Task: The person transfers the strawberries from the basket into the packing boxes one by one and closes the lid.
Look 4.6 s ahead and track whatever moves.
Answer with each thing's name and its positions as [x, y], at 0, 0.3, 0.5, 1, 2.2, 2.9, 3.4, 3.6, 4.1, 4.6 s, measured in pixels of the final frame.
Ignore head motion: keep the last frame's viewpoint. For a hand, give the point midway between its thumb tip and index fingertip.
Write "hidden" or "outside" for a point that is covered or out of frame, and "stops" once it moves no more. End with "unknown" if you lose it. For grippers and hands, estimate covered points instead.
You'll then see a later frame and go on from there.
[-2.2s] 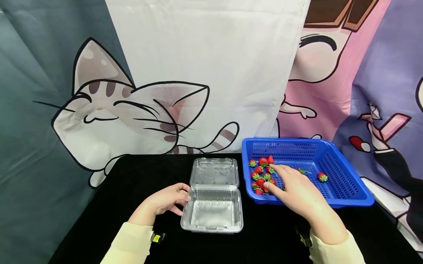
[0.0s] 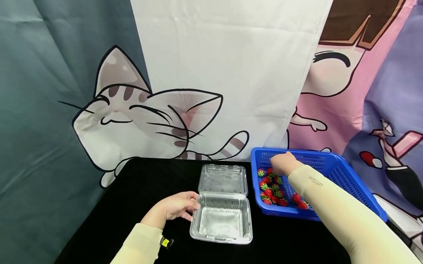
red strawberry: [270, 172] [270, 172] [270, 172] hidden [273, 164] [240, 181] [214, 215] [212, 216] [209, 213] [205, 211]

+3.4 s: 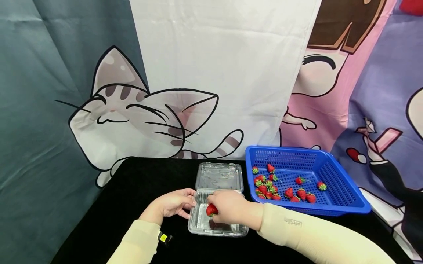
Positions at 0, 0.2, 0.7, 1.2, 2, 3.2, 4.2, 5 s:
red strawberry: [211, 210] [209, 211] [206, 208] [202, 207] stops
right hand: [213, 215] [211, 216] [209, 214] [207, 211] [219, 183] [269, 162] [270, 171] [268, 171]

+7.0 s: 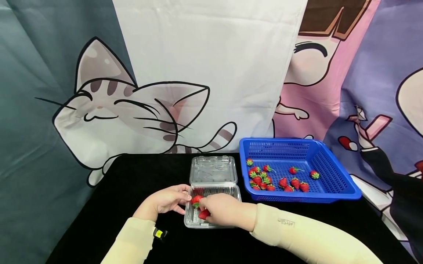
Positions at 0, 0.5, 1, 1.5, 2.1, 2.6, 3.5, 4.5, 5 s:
right hand: [204, 217] [200, 218] [199, 219] [213, 199] [251, 179] [265, 187] [260, 188] [263, 191] [265, 188]

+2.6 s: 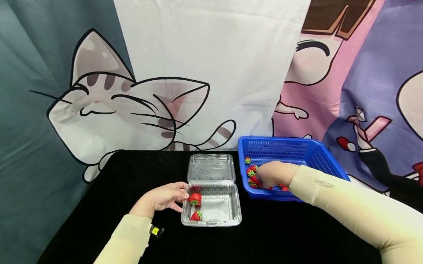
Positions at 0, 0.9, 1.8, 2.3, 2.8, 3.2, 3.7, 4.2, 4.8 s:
red strawberry: hidden hidden hidden hidden [255, 182] [256, 179] [253, 165] [225, 194] [210, 216]
right hand: [264, 186] [259, 188] [261, 190] [264, 187] [262, 187] [261, 184] [252, 169] [225, 198] [210, 218]

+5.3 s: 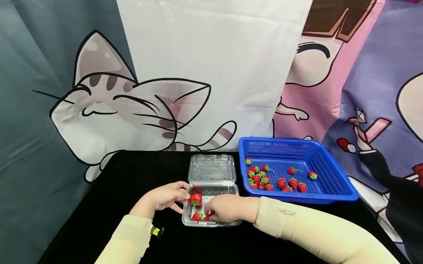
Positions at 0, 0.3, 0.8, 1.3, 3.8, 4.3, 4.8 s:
right hand: [209, 220] [207, 220] [207, 215] [224, 191] unknown

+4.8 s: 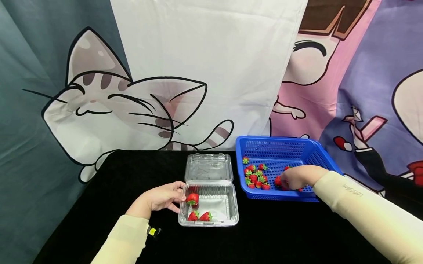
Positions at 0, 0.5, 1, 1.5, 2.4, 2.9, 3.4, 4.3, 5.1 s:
red strawberry: [284, 184] [281, 176] [251, 171] [217, 196] [198, 209] stops
right hand: [290, 188] [284, 177] [255, 175] [221, 199] [203, 208] [199, 211] [200, 204] [244, 162] [281, 176]

